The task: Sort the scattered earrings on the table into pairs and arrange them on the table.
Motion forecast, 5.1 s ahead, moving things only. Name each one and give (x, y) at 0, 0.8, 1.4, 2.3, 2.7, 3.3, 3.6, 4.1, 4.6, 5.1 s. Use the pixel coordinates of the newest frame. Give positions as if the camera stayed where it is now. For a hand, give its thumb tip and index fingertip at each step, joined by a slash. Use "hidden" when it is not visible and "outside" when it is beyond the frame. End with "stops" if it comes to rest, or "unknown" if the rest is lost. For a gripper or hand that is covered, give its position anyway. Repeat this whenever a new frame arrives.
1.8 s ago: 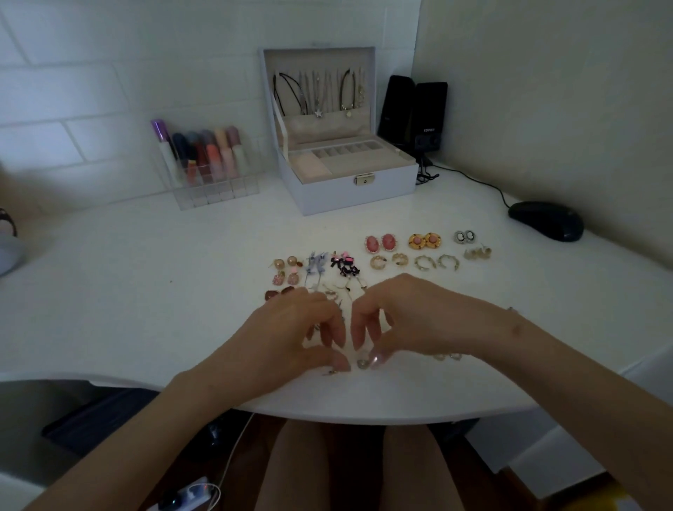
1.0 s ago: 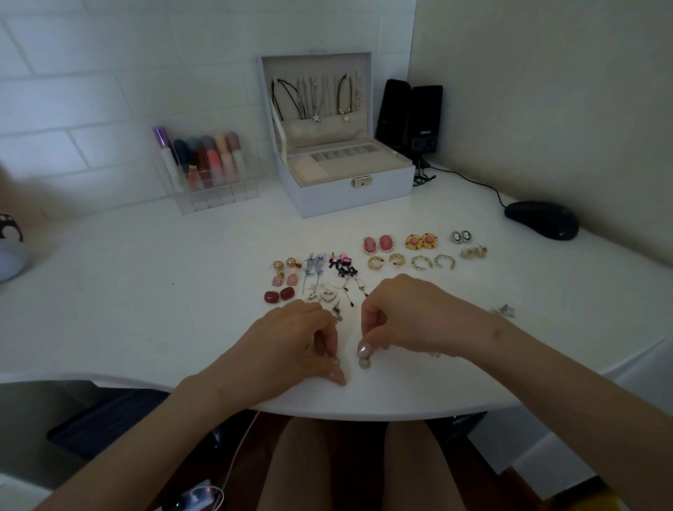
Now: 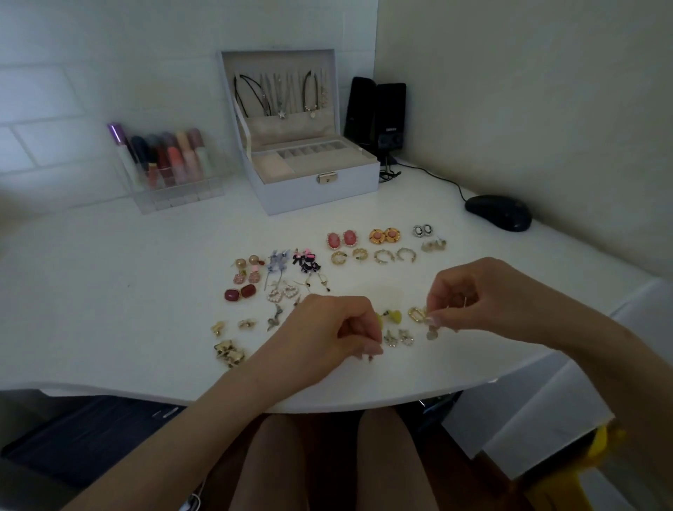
pale round drop earring: (371, 355) (437, 334) (435, 350) (421, 341) (429, 339) (441, 336) stops
pale round drop earring: (432, 332) (453, 338) (452, 339) (453, 338) (454, 338) (452, 337) (454, 336) (455, 336) (458, 341) (454, 336)
left hand: (383, 346)/(382, 343) (441, 318)/(442, 317) (449, 336)/(446, 335) (454, 322)/(436, 314) (459, 345)/(435, 321) (452, 341)/(434, 324) (451, 340)/(440, 310) (454, 338)/(433, 319) (450, 344)/(440, 334) (410, 342)/(395, 325)
right hand: (422, 320)/(427, 320) (441, 325)/(448, 326) (439, 328)/(445, 328) (444, 328)/(452, 329) (444, 329)/(452, 329) (441, 327)/(448, 326) (444, 327)/(450, 325) (451, 322)/(453, 321) (456, 348)/(459, 341) (439, 325)/(442, 319)

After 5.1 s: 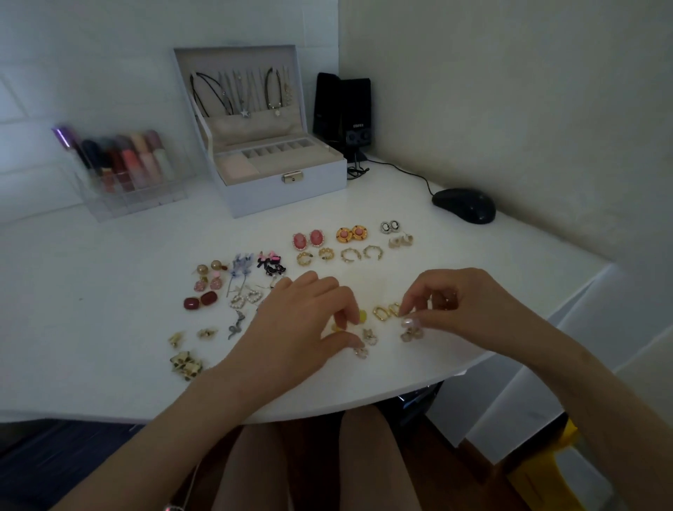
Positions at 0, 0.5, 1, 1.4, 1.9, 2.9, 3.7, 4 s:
metallic flower earring: (181, 361) (172, 364) (163, 367) (161, 349) (169, 354) (172, 363) (187, 324) (187, 325)
metallic flower earring: (191, 369) (191, 369) (189, 371) (226, 335) (215, 354) (207, 357) (205, 320) (207, 322)
small gold earring: (176, 339) (176, 339) (176, 339) (176, 339) (176, 339) (176, 339) (164, 343) (160, 344)
left hand: (370, 342)/(356, 326) (203, 346)/(202, 334) (168, 380)/(180, 346) (158, 357)/(175, 342) (173, 361)/(176, 343) (168, 352)/(168, 342) (170, 325)/(171, 319) (152, 345)/(168, 347)
right hand: (400, 323)/(401, 316) (225, 349)/(226, 343) (178, 385)/(171, 366) (214, 344)/(196, 344) (205, 349)/(202, 350) (203, 330)/(210, 327) (186, 319)/(196, 309) (219, 345)/(214, 336)

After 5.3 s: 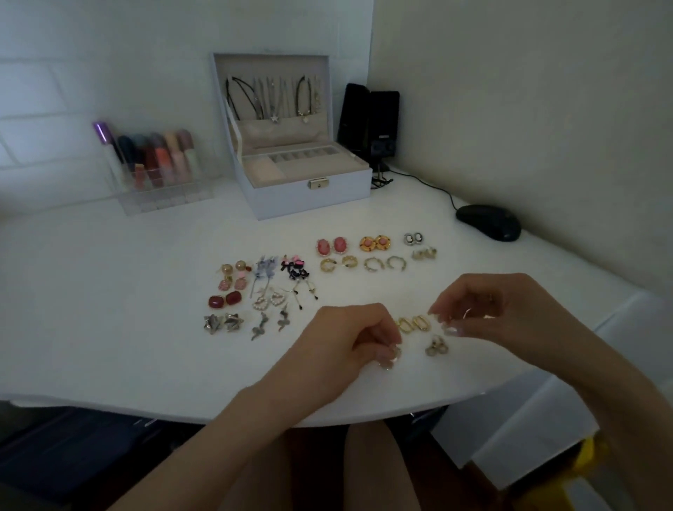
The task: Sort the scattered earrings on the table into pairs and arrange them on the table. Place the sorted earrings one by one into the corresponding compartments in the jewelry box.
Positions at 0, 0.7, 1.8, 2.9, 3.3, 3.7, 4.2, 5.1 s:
lavender jewelry box: (290, 146) (290, 146) (290, 146) (290, 146) (290, 146) (293, 145) (294, 149) (317, 170)
small gold earring: (393, 353) (477, 340) hidden hidden (466, 340) stops
small gold earring: (446, 327) (489, 338) (458, 339) (473, 339) stops
left hand: (391, 351)/(399, 346) (488, 338)/(474, 327) (450, 304)/(444, 302) (356, 312)/(352, 308) (289, 201)/(276, 179) (272, 192)/(251, 180) (267, 197)/(248, 186) (309, 230)/(298, 210)
right hand: (442, 334)/(431, 316) (488, 342)/(480, 309) (452, 343)/(447, 310) (391, 284)/(383, 282) (354, 185)/(349, 177) (348, 180)/(362, 161) (349, 187)/(364, 177) (360, 202)/(361, 194)

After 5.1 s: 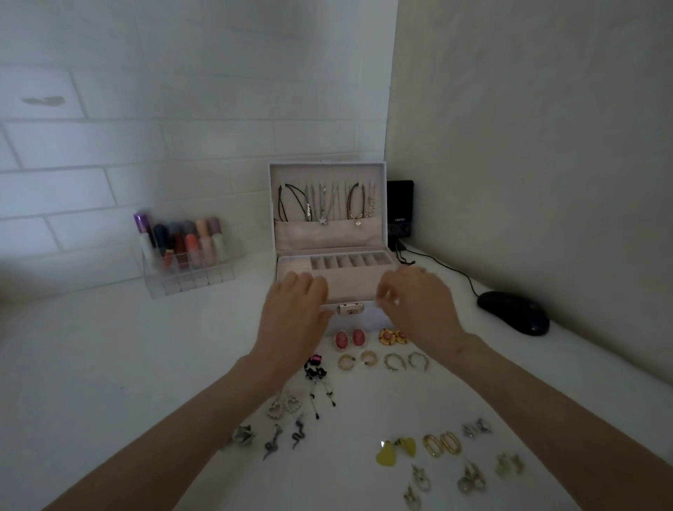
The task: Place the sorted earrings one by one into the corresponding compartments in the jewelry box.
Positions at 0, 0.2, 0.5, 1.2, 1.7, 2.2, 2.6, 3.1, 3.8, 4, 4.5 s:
pink oval earring: (341, 339) (339, 335) (336, 328) (328, 310) (319, 259) (321, 258) (319, 259) stops
pink oval earring: (359, 337) (359, 337) (363, 327) (374, 299) (353, 272) (345, 267) (336, 259) (322, 262) stops
left hand: (328, 324)/(317, 305) (351, 332)/(342, 309) (349, 328)/(344, 310) (334, 311)/(328, 309) (320, 261)/(323, 254) (313, 258)/(322, 256) (319, 258)/(320, 255) (303, 240)/(307, 240) (341, 264)/(333, 264) (372, 293)/(362, 290) (401, 344)/(390, 331)
right hand: (379, 297)/(381, 288) (365, 318)/(364, 318) (358, 321)/(357, 319) (372, 301)/(369, 295) (352, 275)/(352, 269) (341, 269)/(344, 264) (335, 261)/(338, 255) (318, 264)/(322, 262) (342, 264)/(342, 261) (380, 290)/(383, 290) (394, 320)/(398, 312)

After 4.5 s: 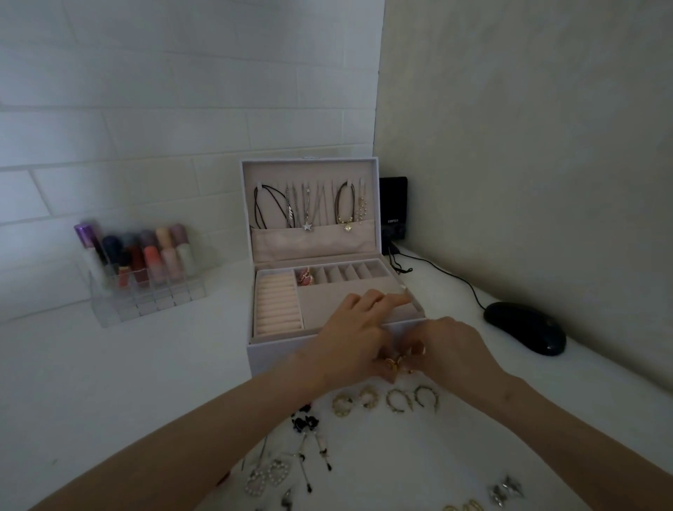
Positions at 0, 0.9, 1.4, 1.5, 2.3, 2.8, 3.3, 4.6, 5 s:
orange flower earring: (392, 365) (370, 273) (377, 266) stops
orange flower earring: (408, 359) (401, 292) (395, 290) (395, 291) (387, 270) (376, 271) (373, 269) (382, 273) (382, 273)
black and white oval earring: (436, 356) (436, 356) (436, 356) (436, 356) (436, 356) (436, 356) (436, 356) hidden (410, 267)
black and white oval earring: (447, 355) (447, 355) (447, 355) (447, 355) (447, 355) (447, 355) (447, 355) (445, 343) (430, 276)
left hand: (405, 377)/(391, 358) (375, 282)/(370, 274) (378, 268)/(377, 259) (378, 268)/(377, 261) (346, 258)/(349, 256) (337, 262)/(344, 259) (340, 262)/(346, 260) (436, 349)/(432, 341) (408, 271)/(404, 264)
right hand: (395, 346)/(398, 334) (401, 296)/(403, 288) (396, 293)/(394, 284) (396, 293)/(393, 285) (386, 272)/(385, 263) (375, 274)/(369, 267) (372, 269)/(372, 263) (445, 355)/(447, 341) (425, 284)/(432, 273)

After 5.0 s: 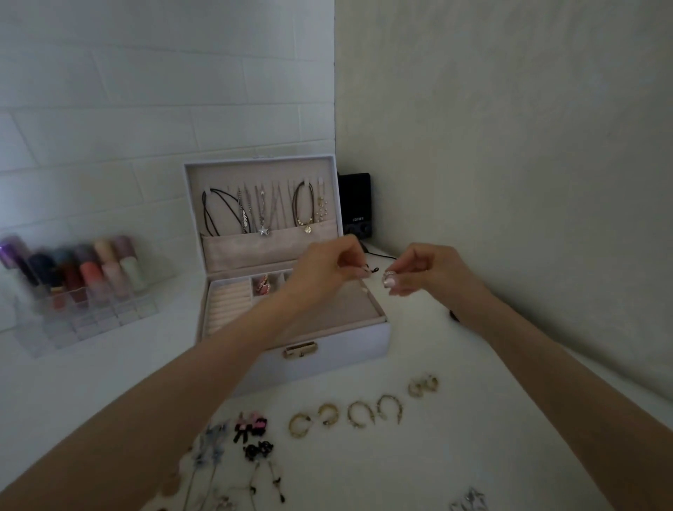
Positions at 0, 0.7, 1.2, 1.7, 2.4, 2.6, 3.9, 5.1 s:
black and white oval earring: (369, 270) (325, 271) hidden hidden hidden (325, 277) (325, 277) hidden
black and white oval earring: (389, 278) (338, 271) (329, 275) (328, 279) (328, 279) (328, 279) (328, 279) hidden
small gold hoop earring: (415, 388) (415, 388) (415, 388) (415, 388) (415, 388) (415, 388) (404, 316) (308, 262)
small gold hoop earring: (430, 384) (430, 384) (430, 384) (430, 384) (430, 384) (430, 384) (415, 321) (325, 274)
left hand: (368, 274)/(363, 267) (322, 267)/(328, 263) (325, 266)/(329, 259) (327, 268)/(329, 260) (392, 316)/(376, 308) (407, 353)/(394, 333) (416, 325)/(403, 324) (305, 261)/(303, 259)
right hand: (386, 286)/(392, 275) (334, 273)/(338, 268) (330, 275)/(332, 268) (336, 266)/(336, 267) (405, 337)/(402, 326) (418, 366)/(414, 350) (411, 323)/(406, 327) (323, 274)/(325, 273)

